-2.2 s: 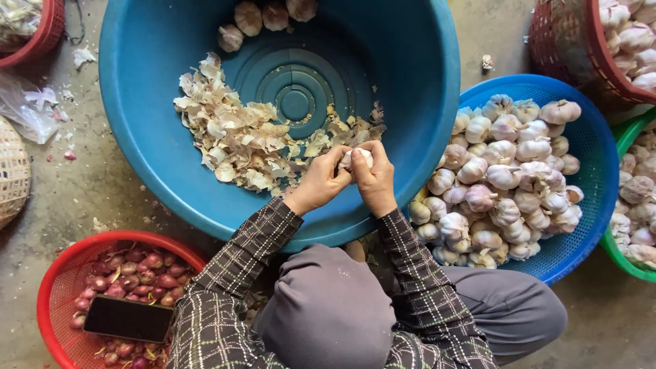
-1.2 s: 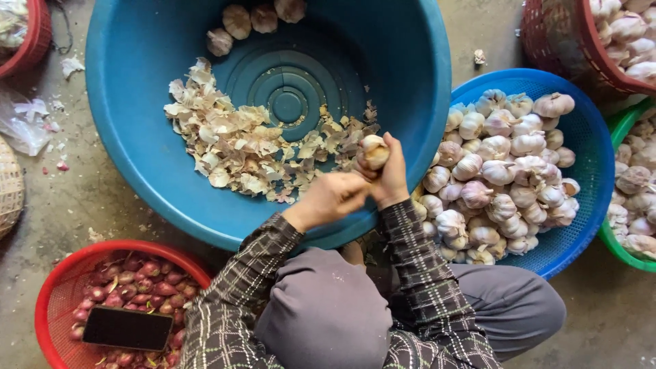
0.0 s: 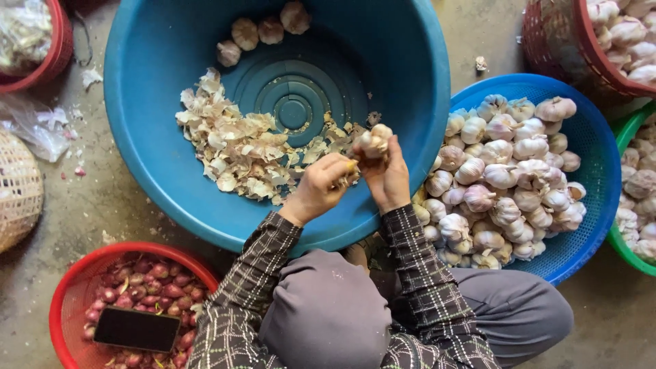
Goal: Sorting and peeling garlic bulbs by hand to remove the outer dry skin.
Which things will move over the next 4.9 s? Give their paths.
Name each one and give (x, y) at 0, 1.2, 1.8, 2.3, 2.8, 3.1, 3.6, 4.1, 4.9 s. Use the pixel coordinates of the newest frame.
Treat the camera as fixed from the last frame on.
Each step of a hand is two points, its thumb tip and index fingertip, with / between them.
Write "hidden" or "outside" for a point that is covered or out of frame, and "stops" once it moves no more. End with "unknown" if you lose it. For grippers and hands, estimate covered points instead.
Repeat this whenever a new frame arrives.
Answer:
small white garlic bulb: (375, 141) (343, 161) (344, 158) (488, 149) outside hidden hidden hidden hidden
large white garlic bulb: (295, 17) (295, 17) (295, 17) (295, 17) outside (336, 74) (375, 152) (369, 161) (361, 135)
left hand: (353, 171)/(352, 170) (337, 149)/(340, 151) (337, 159)/(335, 158) (310, 103)/(319, 87) (314, 8)/outside (321, 92)/(316, 64) (338, 133)/(359, 118) (355, 142)/(354, 165) (335, 135)/(341, 120)
right hand: (395, 133)/(374, 133) (354, 149)/(346, 147) (344, 156)/(340, 142) (511, 162)/(486, 150) outside (644, 248)/(639, 231) (368, 157)/(375, 145) (363, 153)/(358, 148) (372, 142)/(362, 146)

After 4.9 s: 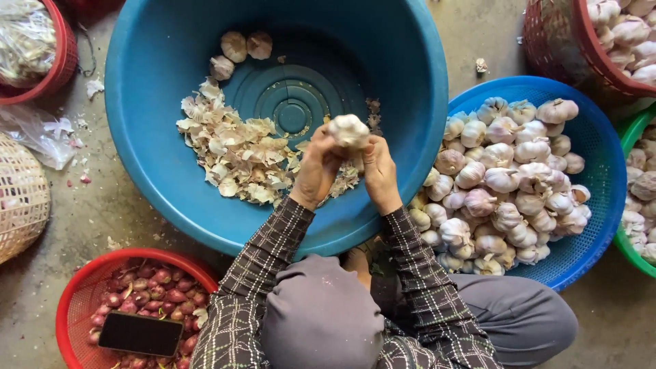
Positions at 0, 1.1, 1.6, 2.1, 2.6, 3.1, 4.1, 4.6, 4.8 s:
large white garlic bulb: (348, 134) (369, 156) (352, 149) (356, 156) (371, 165) (362, 150) (354, 190) (352, 160) (338, 153)
left hand: (332, 137)/(338, 123) (354, 146)/(370, 169) (356, 141)/(349, 152) (351, 140)/(351, 160) (362, 151)/(370, 156) (346, 129)/(359, 143) (358, 151)/(345, 183) (339, 137)/(352, 143) (340, 131)/(344, 145)
right hand: (369, 143)/(361, 148) (384, 143)/(368, 142) (348, 165)/(356, 134) (363, 156)/(354, 138) (382, 146)/(364, 145) (372, 147)/(360, 142) (356, 168)/(353, 165) (362, 150)/(362, 141) (336, 168)/(349, 144)

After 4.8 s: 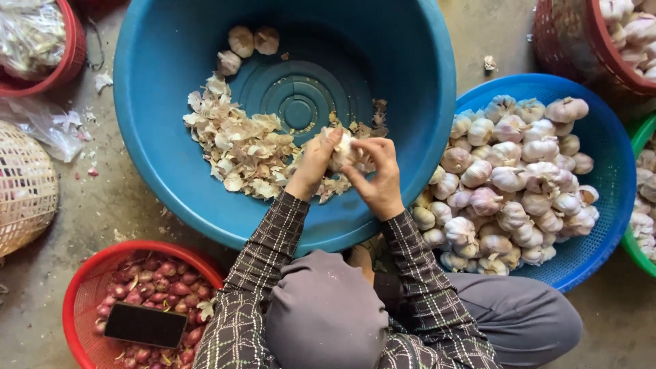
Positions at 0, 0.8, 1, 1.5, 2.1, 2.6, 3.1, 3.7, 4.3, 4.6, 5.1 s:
large white garlic bulb: (340, 148) (339, 152) (339, 151) (340, 144) (365, 146) (345, 150) (375, 174) (471, 183) hidden hidden hidden
small pinkish garlic bulb: (229, 63) (229, 63) (229, 63) (229, 63) (229, 63) (229, 63) (229, 63) (273, 98) (350, 165) (349, 160) (341, 166)
left hand: (345, 126)/(348, 140) (346, 133)/(339, 135) (342, 128)/(339, 132) (332, 123)/(333, 134) (340, 135)/(357, 131) (332, 124)/(350, 129) (326, 103)/(334, 77) (279, 99)/(269, 84) (336, 155)/(348, 155) (332, 163)/(330, 154) (334, 174)/(334, 149)
right hand: (340, 164)/(353, 140) (330, 174)/(346, 156) (333, 168)/(348, 172) (339, 163)/(345, 167) (388, 139)/(377, 148) (359, 156)/(358, 158) (382, 145)/(362, 146) (522, 163)/(480, 143) (345, 182)/(363, 153) (355, 172)/(351, 153) (344, 182)/(348, 158)

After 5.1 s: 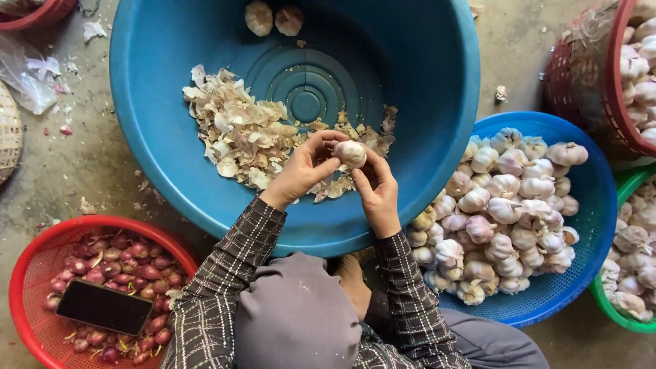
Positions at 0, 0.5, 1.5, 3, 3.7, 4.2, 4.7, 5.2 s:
small pinkish garlic bulb: (351, 154) (337, 157) (337, 160) (353, 161) (344, 140) (346, 155) (344, 162) (348, 152)
left hand: (341, 160)/(346, 135) (334, 143)/(346, 142) (336, 145)/(333, 153) (358, 138)/(359, 161) (333, 123)/(355, 120) (356, 153)/(355, 142) (349, 146)/(354, 147) (342, 136)/(349, 136)
right hand: (350, 171)/(358, 147) (332, 175)/(352, 152) (338, 172)/(342, 172) (370, 149)/(356, 152) (360, 159)/(358, 151) (353, 159)/(350, 151) (349, 167)/(344, 167) (357, 161)/(355, 153)

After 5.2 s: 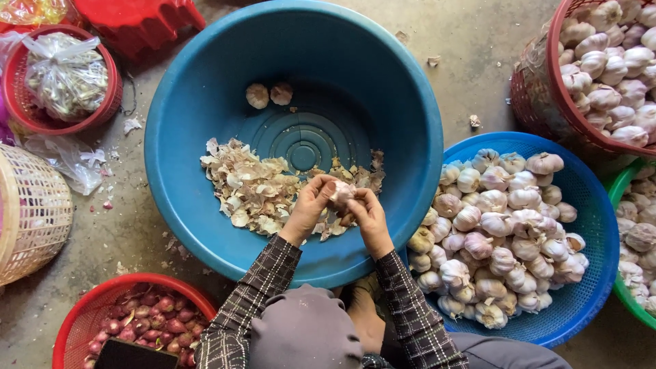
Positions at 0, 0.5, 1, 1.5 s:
left hand: (333, 181)/(340, 181) (336, 182)/(342, 184) (350, 193)/(350, 181) (345, 195)/(345, 188)

